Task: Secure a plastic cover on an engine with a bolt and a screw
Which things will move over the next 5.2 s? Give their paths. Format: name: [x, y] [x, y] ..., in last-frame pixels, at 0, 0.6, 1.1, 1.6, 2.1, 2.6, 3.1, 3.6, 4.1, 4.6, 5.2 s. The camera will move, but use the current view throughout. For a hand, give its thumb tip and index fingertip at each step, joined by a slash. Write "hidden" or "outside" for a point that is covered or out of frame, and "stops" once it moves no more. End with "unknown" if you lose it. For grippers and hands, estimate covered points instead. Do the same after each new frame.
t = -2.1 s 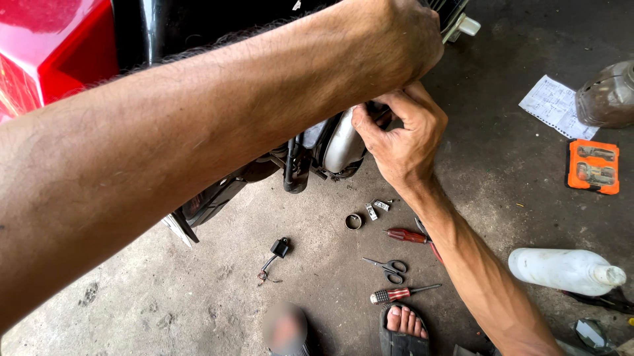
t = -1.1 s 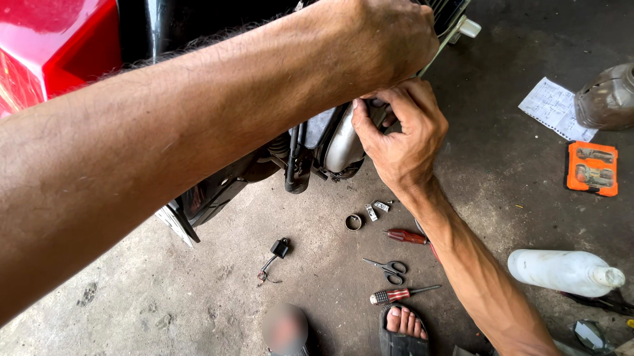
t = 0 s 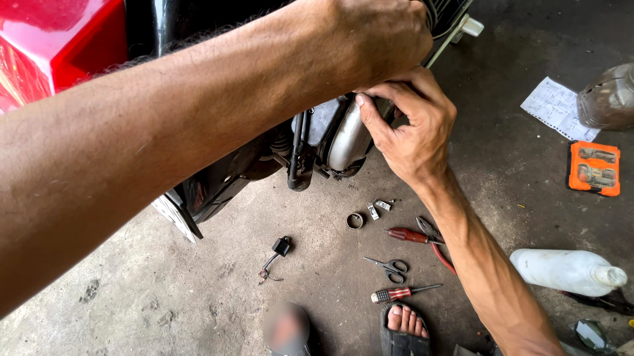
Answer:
silver-grey plastic engine cover: [348, 138] [348, 138] [348, 138] [348, 138] [348, 138] [348, 138] [348, 111] [338, 112] [337, 113] [339, 114] [348, 115]
left hand: [392, 54]/[368, 55] [372, 46]/[364, 59] [393, 30]/[366, 28] [403, 36]/[397, 33] [370, 77]/[380, 34] [371, 179]/[361, 193] [349, 159]/[354, 159] [346, 157]/[332, 151] [346, 158]/[336, 154] [347, 157]/[342, 157] [348, 168]/[317, 161]
right hand: [361, 93]/[367, 91] [367, 82]/[374, 80] [374, 77]/[376, 78] [370, 73]/[385, 87] [374, 65]/[393, 84] [355, 87]/[364, 80] [356, 80]/[362, 79] [353, 76]/[362, 71] [355, 83]/[359, 76] [363, 83]/[365, 79] [372, 94]/[374, 87]

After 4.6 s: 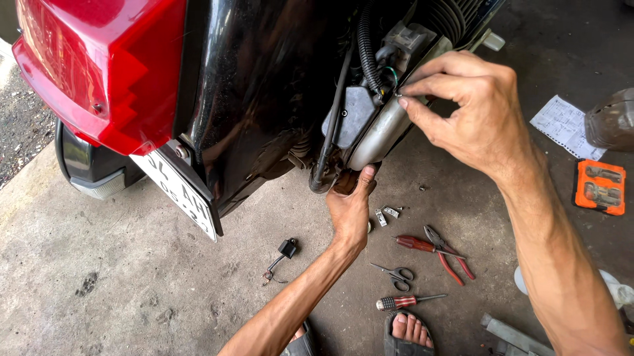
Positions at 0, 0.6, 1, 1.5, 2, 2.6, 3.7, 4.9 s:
silver-grey plastic engine cover: [387, 126] [397, 127] [405, 128] [410, 125] [410, 129] [403, 121] [391, 118] [389, 121]
small metal bolt: [398, 96] [406, 102] [413, 106] [412, 106] [412, 109] [402, 97] hidden hidden
left hand: [370, 166]/[362, 165] [373, 178]/[336, 168] [399, 198]/[384, 191] [393, 157]/[385, 141] [391, 159]/[385, 143] [390, 154]/[379, 138] [371, 164]/[340, 147] [368, 165]/[340, 146]
right hand: [401, 95]/[404, 91] [409, 107]/[412, 100] [416, 111]/[420, 106] [415, 111]/[420, 101] [416, 114]/[418, 107] [405, 99]/[411, 97] [402, 95]/[406, 86] [421, 74]/[432, 86]

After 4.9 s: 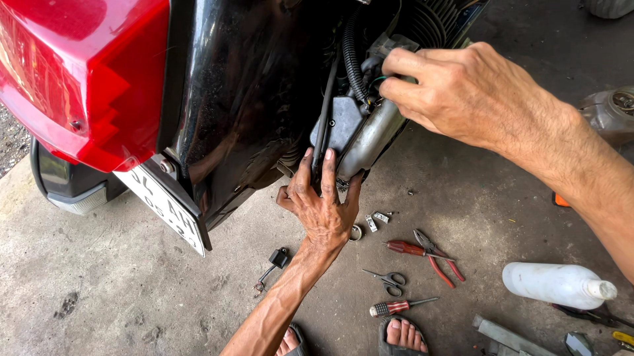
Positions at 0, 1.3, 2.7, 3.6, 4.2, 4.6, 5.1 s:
right hand: [406, 83]/[417, 95] [418, 65]/[413, 91] [406, 83]/[417, 101] [420, 70]/[412, 92] [419, 74]/[413, 91] [407, 79]/[406, 94] [393, 105]/[395, 100]

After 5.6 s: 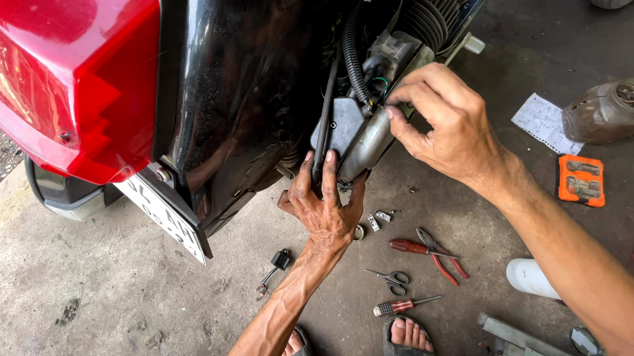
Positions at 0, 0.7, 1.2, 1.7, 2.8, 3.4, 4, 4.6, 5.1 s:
silver-grey plastic engine cover: [376, 130] [378, 130] [378, 130] [377, 131] [392, 120] [394, 114] [381, 131] stops
small metal screw: [392, 212] [392, 212] [392, 212] [392, 212] [397, 211] [395, 183] [387, 110] stops
left hand: [361, 172]/[330, 154] [365, 172]/[331, 157] [366, 173]/[338, 166] [366, 170]/[339, 164] [367, 171]/[327, 146] [366, 172]/[326, 146] [364, 174]/[323, 153] [365, 174]/[325, 159] [366, 175]/[333, 163]
right hand: [390, 104]/[395, 101] [390, 105]/[392, 103] [391, 101]/[393, 104] [382, 105]/[393, 93] [403, 214]/[399, 207] [400, 196]/[402, 189] [385, 112]/[394, 107] stops

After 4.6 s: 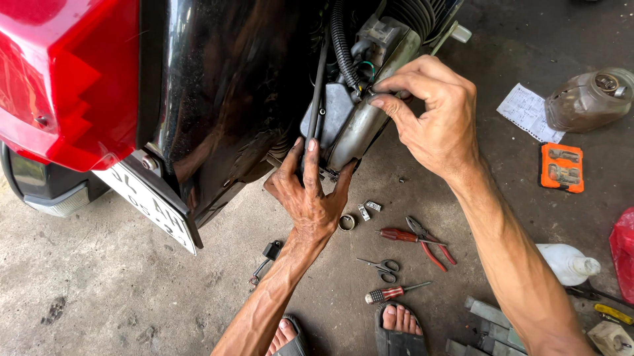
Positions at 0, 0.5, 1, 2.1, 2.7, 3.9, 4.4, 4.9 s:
silver-grey plastic engine cover: [368, 117] [371, 115] [379, 102] [373, 105] [370, 114] [409, 99] stops
left hand: [352, 161]/[312, 144] [353, 161]/[319, 148] [354, 158]/[314, 143] [352, 159]/[315, 144] [353, 159]/[316, 145] [378, 85]/[441, 4] [394, 79]/[423, 45] [386, 100]/[416, 54]
right hand: [368, 94]/[379, 91] [371, 92]/[379, 91] [401, 86]/[402, 81] [383, 97]/[383, 91] [363, 107]/[380, 76] [374, 89]/[424, 43] [399, 74]/[422, 18] [397, 185]/[414, 172]

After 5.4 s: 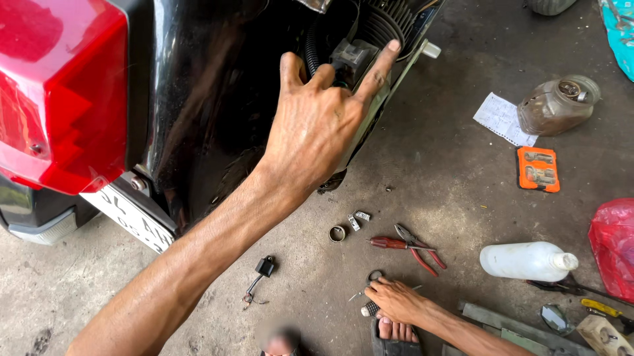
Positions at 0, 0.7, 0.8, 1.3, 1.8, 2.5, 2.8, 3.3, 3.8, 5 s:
screwdriver with red, white and black handle: [381, 304] [418, 308] [411, 309] [414, 155] [408, 155] [413, 150] [420, 147] [410, 151] [402, 150] [403, 148]
left hand: [327, 99]/[392, 43] [326, 100]/[388, 44] [323, 100]/[388, 43] [323, 104]/[389, 40] [324, 101]/[388, 44] [336, 93]/[391, 41] [323, 99]/[380, 42] [355, 202]/[342, 190] [369, 183]/[367, 173] [383, 129]/[394, 127]
right hand: [380, 313]/[376, 302] [421, 316]/[412, 297] [418, 316]/[404, 303] [411, 162]/[402, 144] [404, 159]/[394, 144] [410, 162]/[410, 141] [418, 162]/[421, 141] [409, 166]/[418, 146] [409, 170]/[410, 151] [425, 158]/[419, 150]

